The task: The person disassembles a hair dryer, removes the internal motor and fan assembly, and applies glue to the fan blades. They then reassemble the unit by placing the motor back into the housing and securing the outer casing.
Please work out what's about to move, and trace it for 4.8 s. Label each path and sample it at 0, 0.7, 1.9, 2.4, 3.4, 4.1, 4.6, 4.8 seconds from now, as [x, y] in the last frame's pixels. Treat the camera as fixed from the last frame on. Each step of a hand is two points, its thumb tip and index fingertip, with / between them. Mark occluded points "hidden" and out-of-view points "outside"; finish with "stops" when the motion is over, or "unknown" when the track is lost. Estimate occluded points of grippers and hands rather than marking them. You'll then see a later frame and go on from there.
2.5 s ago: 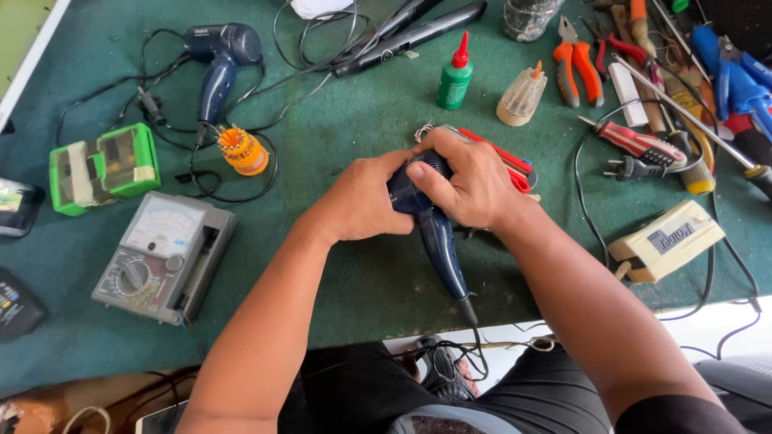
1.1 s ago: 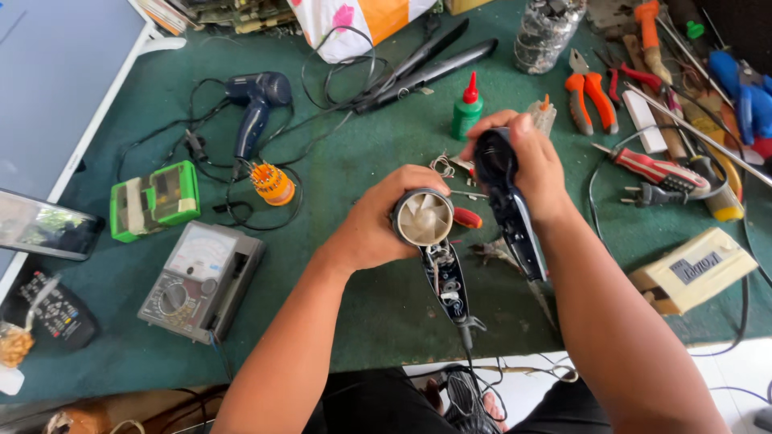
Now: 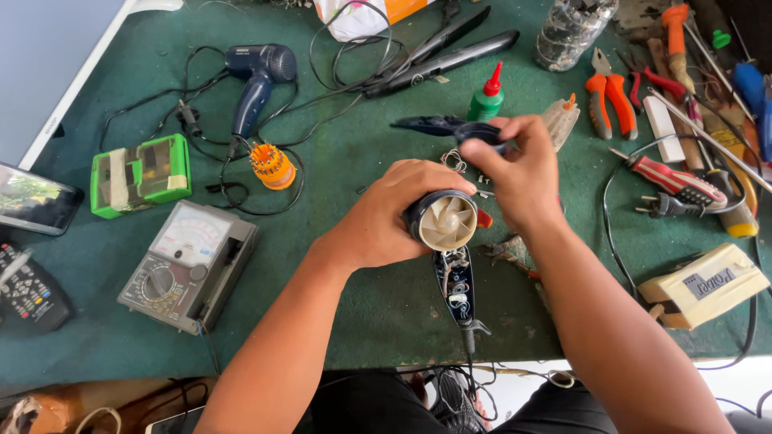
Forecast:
dark blue hair dryer body with cord: [451, 259] [444, 242] [437, 233] [434, 234] [431, 234] stops
dark blue hair dryer back cover: [449, 128] [419, 147] stops
white fan and motor assembly: [446, 222] [438, 203] [433, 194] [433, 193] [434, 192] [430, 193] [426, 195] [424, 198]
left hand: [450, 234]/[470, 189] [431, 213]/[457, 174] [420, 216]/[448, 166] [415, 213]/[445, 163] [420, 214]/[440, 163] [419, 213]/[439, 162] [415, 217]/[438, 159] [417, 211]/[438, 163]
right hand: [468, 145]/[508, 135] [516, 180]/[481, 176] [481, 203]/[453, 189] [468, 202]/[446, 181] [463, 202]/[442, 182] [489, 202]/[474, 219] [480, 209]/[448, 200] [483, 207]/[445, 183]

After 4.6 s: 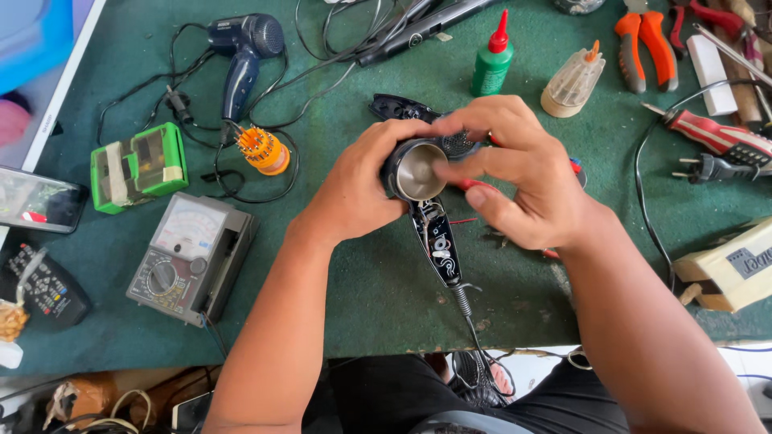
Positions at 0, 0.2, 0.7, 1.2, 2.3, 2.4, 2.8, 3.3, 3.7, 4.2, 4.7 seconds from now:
dark blue hair dryer body with cord: [427, 217] [426, 218] [429, 224] [434, 230] [437, 231] [433, 226] [420, 213] [414, 221] [414, 224] [406, 217] [404, 211]
left hand: [411, 196]/[431, 130] [412, 189]/[431, 134] [426, 195]/[432, 142] [430, 197]/[435, 144] [417, 191]/[426, 140] [419, 194]/[426, 140] [408, 198]/[418, 136] [409, 210]/[423, 158] [402, 209]/[425, 152] [394, 201]/[415, 144] [398, 199]/[408, 150]
right hand: [472, 187]/[440, 177] [476, 185]/[434, 158] [440, 198]/[430, 168] [435, 211]/[421, 161] [446, 199]/[453, 160] [438, 200]/[452, 146] [438, 185]/[433, 175] [427, 202]/[429, 198] [432, 196]/[430, 200] [437, 191]/[438, 187] [444, 189]/[446, 180]

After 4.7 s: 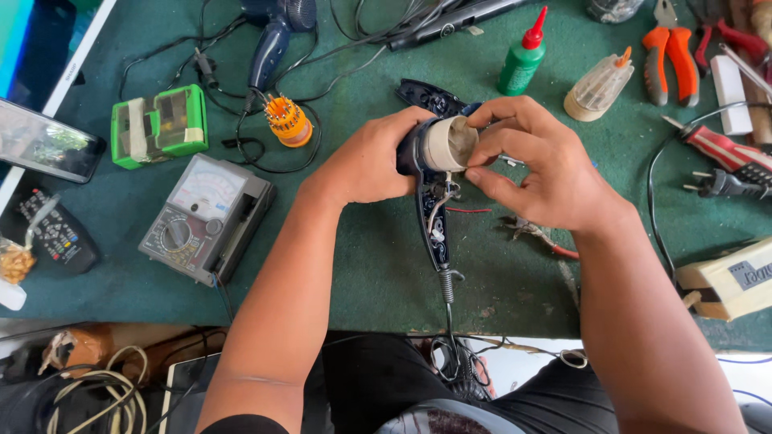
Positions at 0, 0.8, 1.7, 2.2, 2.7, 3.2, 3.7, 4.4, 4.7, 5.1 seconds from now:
dark blue hair dryer body with cord: [427, 190] [409, 171] [440, 201] stops
white fan and motor assembly: [452, 143] [477, 140] [469, 154] [477, 151] [479, 148] [481, 146] [486, 143] stops
beige cylindrical insulating sleeve: [431, 145] [441, 140] [430, 151] [439, 148] [441, 149] [444, 147] [451, 144] [445, 140] [450, 140] [454, 139]
left hand: [421, 179]/[438, 132] [397, 181]/[409, 121] [447, 187]/[455, 122] [460, 179]/[464, 116] [459, 172]/[458, 115] [464, 171]/[464, 113] [471, 170]/[463, 112] [464, 170]/[457, 106] [437, 155]/[430, 96] [436, 147]/[435, 113]
right hand: [473, 170]/[476, 161] [473, 176]/[492, 107] [468, 186]/[479, 116] [475, 183]/[482, 118] [470, 186]/[480, 118] [473, 185]/[482, 117] [478, 184]/[487, 116] [469, 185]/[481, 115] stops

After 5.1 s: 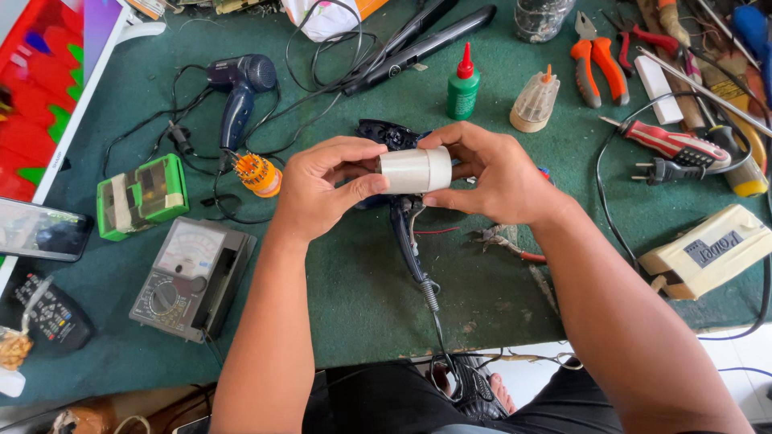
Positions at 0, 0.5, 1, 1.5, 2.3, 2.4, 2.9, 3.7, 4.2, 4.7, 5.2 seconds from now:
white fan and motor assembly: [434, 169] [435, 169] [426, 174] [424, 175] [414, 175] [418, 181] [417, 202] [406, 215] [398, 205] [394, 206] [398, 223]
beige cylindrical insulating sleeve: [403, 171] [403, 171] [396, 180] [391, 180] [388, 188] [393, 195] [393, 207] [381, 217] [376, 215] stops
left hand: [387, 181]/[381, 150] [391, 183]/[383, 147] [413, 205]/[404, 152] [412, 206]/[401, 156] [409, 208]/[404, 163] [414, 219]/[406, 170] [426, 235]/[411, 179] [422, 243]/[400, 194] [418, 234]/[395, 182] [420, 215]/[393, 179] [417, 235]/[387, 192]
right hand: [427, 205]/[426, 147] [429, 205]/[428, 146] [425, 211]/[423, 148] [426, 212]/[425, 149] [429, 180]/[416, 145] [424, 208]/[415, 155] [414, 248]/[412, 174] [411, 255]/[397, 184] [404, 239]/[409, 210] [388, 228]/[400, 207] [403, 267]/[404, 185]

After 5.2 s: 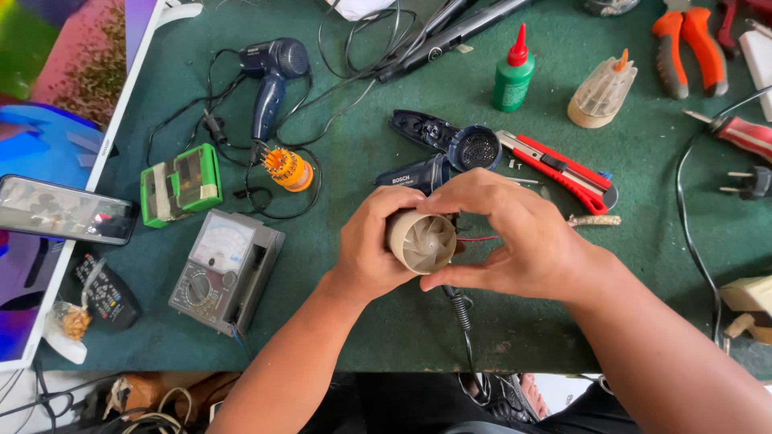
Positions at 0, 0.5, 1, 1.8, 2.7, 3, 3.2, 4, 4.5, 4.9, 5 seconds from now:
white fan and motor assembly: [426, 242] [424, 239] [417, 222] [418, 223] [430, 193] [430, 191] [427, 184] [431, 174] [425, 192] stops
beige cylindrical insulating sleeve: [397, 233] [394, 232] [387, 226] [407, 255] [420, 228] [424, 224] [423, 211] [418, 200] [390, 211] [387, 203] [384, 204]
left hand: [448, 252]/[416, 203] [446, 261]/[404, 201] [450, 255]/[403, 189] [415, 252]/[417, 196] [394, 226]/[428, 178] [425, 266]/[429, 182] [419, 246]/[426, 180] [406, 233]/[409, 169] [394, 221]/[408, 177] [381, 219]/[407, 176] [380, 216]/[406, 173]
right hand: [429, 293]/[434, 205] [427, 287]/[435, 200] [429, 279]/[439, 212] [447, 212]/[446, 214] [460, 181]/[459, 184] [457, 180]/[456, 186] [458, 181]/[454, 180] [462, 190]/[463, 171] [434, 233]/[438, 172] [441, 257]/[447, 200] [454, 250]/[452, 193]

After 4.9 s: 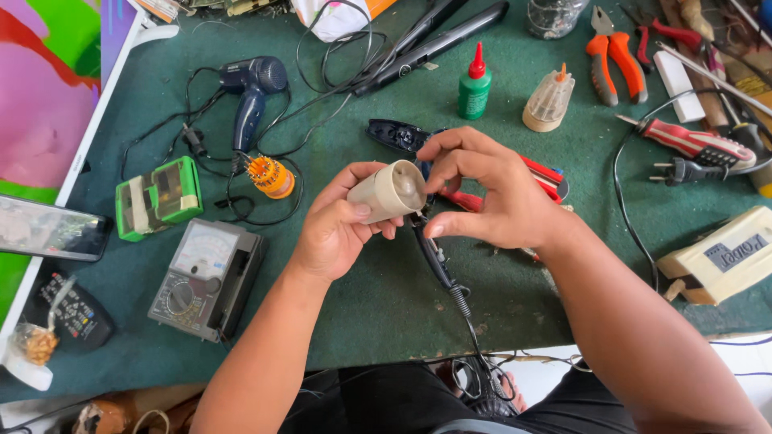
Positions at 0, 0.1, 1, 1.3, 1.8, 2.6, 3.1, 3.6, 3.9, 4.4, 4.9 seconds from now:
white fan and motor assembly: [402, 188] [400, 187] [418, 197] [420, 196] [418, 197] [423, 192] [431, 185] [432, 184] [432, 186] [420, 200] [410, 212]
beige cylindrical insulating sleeve: [370, 198] [368, 199] [381, 208] [381, 207] [383, 209] [366, 208] [342, 226] [335, 216] [328, 214] stops
left hand: [366, 211]/[387, 174] [365, 209]/[387, 171] [407, 228]/[406, 179] [412, 225]/[408, 179] [414, 224]/[411, 180] [399, 230]/[391, 179] [356, 253]/[361, 209] [339, 245]/[348, 193] [340, 255]/[347, 194] [426, 248]/[397, 180] [421, 236]/[398, 186]
right hand: [424, 236]/[426, 188] [435, 227]/[430, 180] [423, 234]/[409, 167] [428, 233]/[415, 168] [432, 234]/[418, 168] [445, 216]/[438, 161] [455, 210]/[450, 153] [453, 209]/[453, 153] [451, 210]/[451, 155] [445, 229]/[439, 170] [441, 243]/[433, 184]

